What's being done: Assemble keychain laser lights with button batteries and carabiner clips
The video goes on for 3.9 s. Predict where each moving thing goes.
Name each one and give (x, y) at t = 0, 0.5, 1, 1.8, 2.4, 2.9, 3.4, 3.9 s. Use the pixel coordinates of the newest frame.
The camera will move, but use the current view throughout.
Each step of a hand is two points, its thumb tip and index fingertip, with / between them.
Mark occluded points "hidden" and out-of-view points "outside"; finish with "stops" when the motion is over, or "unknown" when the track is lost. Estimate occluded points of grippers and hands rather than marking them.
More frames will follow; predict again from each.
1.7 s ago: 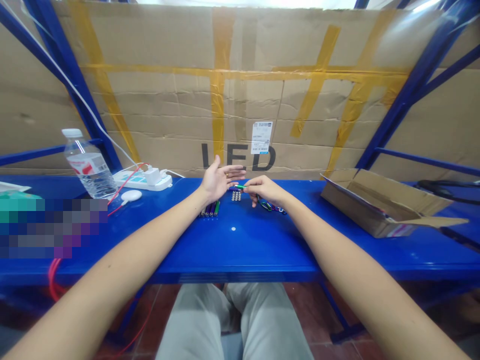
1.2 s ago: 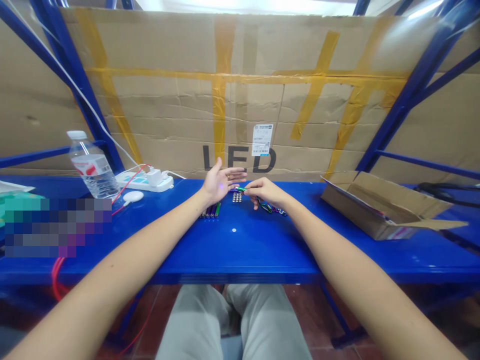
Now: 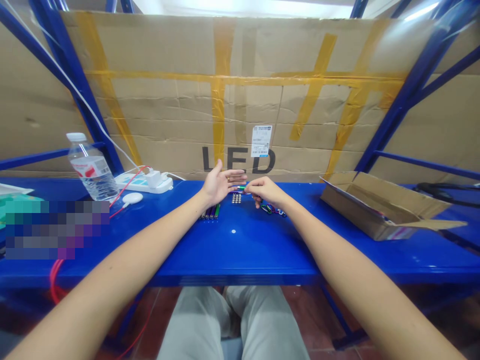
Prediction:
left hand: (222, 158)/(245, 173) (222, 158)/(245, 173) (223, 158)/(245, 172) (240, 186)/(240, 184) (232, 183)/(234, 180) (231, 188)/(234, 188) (232, 188)/(237, 188) (216, 193)/(220, 194)
right hand: (245, 192)/(246, 196) (243, 191)/(246, 194) (244, 191)/(249, 196) (252, 194)/(247, 183) (251, 186)/(248, 186) (252, 188)/(246, 188) (254, 189)/(245, 190) (266, 185)/(256, 185)

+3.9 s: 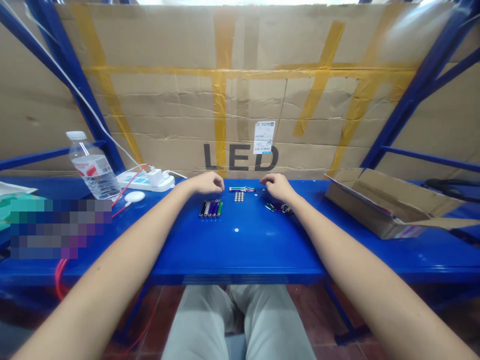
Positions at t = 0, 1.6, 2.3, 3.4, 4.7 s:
green keychain laser light: (220, 209) (220, 209) (220, 209) (220, 209) (252, 194)
left hand: (218, 192)/(222, 192) (233, 195)/(235, 197) (230, 198)/(243, 202) (228, 200)/(243, 204) (241, 193)/(245, 188)

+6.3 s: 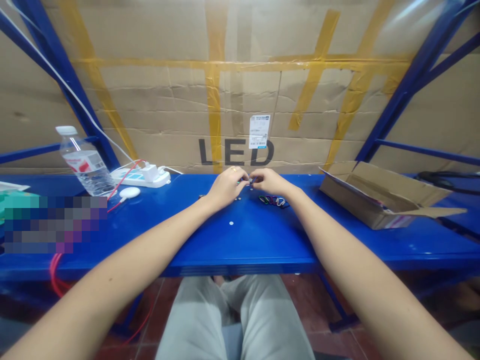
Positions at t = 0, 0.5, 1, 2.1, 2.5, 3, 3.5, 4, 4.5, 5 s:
green keychain laser light: (251, 181) (250, 182) (249, 182) (249, 187) (249, 187) (247, 187) (246, 189) (245, 189) (244, 188) (235, 181)
left hand: (247, 182)/(247, 183) (247, 181)/(248, 184) (241, 180)/(246, 180) (239, 198)/(241, 201) (244, 186)/(247, 187) (237, 184)/(243, 185) (232, 198)/(236, 201) (240, 186)/(245, 189) (239, 187)/(244, 189) (235, 174)/(234, 174)
right hand: (255, 185)/(248, 184) (250, 186)/(245, 184) (253, 185)/(246, 182) (253, 193)/(250, 193) (251, 192)/(248, 192) (251, 192)/(248, 191) (250, 195)/(247, 196) (247, 196)/(247, 195) (245, 195)/(246, 194) (234, 189)/(236, 188)

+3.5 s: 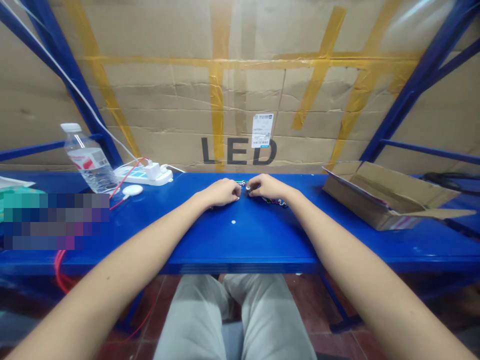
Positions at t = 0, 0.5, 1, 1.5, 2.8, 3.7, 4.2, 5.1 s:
green keychain laser light: (248, 188) (248, 188) (246, 187) (238, 180) (237, 177) (238, 181) (244, 182) (245, 183)
left hand: (234, 197)/(238, 199) (243, 185)/(247, 188) (241, 186)/(247, 188) (237, 172)/(237, 173) (241, 180)/(243, 178) (244, 181)/(244, 185) (246, 184)/(246, 186) (245, 180)/(246, 181)
right hand: (252, 194)/(249, 195) (249, 195)/(249, 194) (247, 194)/(248, 193) (236, 187)/(238, 187) (247, 176)/(247, 175) (247, 183)/(252, 190) (248, 184)/(253, 189) (251, 187)/(255, 190)

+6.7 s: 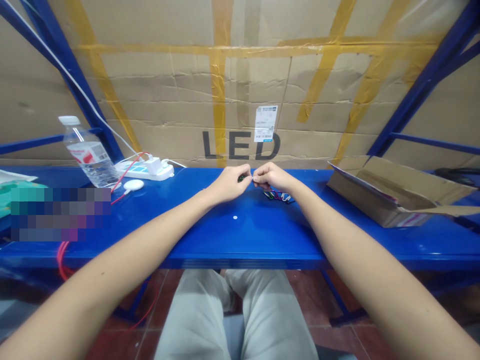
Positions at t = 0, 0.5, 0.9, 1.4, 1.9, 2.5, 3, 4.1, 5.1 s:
carabiner clip: hidden hidden hidden hidden hidden hidden hidden (264, 175) (250, 175)
left hand: (250, 179)/(248, 182) (250, 179)/(250, 180) (248, 177)/(251, 178) (250, 177)/(252, 173) (249, 179)/(252, 184) (249, 178)/(250, 180) (250, 177)/(251, 184) (245, 170)/(247, 171) (245, 176)/(246, 176)
right hand: (253, 182)/(257, 185) (253, 180)/(257, 184) (253, 181)/(257, 185) (254, 180)/(257, 183) (255, 184)/(257, 187) (254, 181)/(258, 182) (255, 178)/(261, 176) (258, 175)/(263, 180) (249, 178)/(253, 176)

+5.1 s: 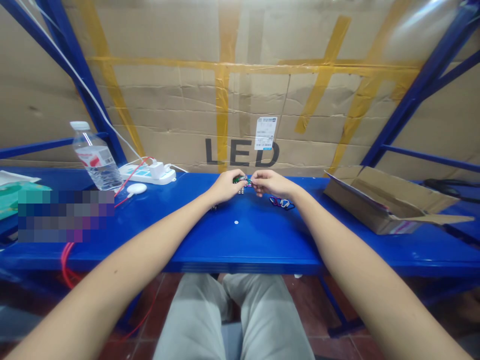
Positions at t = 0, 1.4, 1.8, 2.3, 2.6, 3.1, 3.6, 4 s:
left hand: (246, 182)/(247, 182) (243, 181)/(246, 178) (244, 182)/(248, 179) (239, 180)/(243, 177) (240, 177)/(242, 174) (248, 173)/(243, 178) (248, 167)/(251, 175) (230, 150)/(248, 163)
right hand: (250, 184)/(254, 183) (252, 178)/(253, 180) (252, 179)/(252, 181) (254, 174)/(254, 177) (252, 176)/(252, 176) (243, 185)/(243, 188) (243, 183)/(244, 187) (246, 180)/(249, 186)

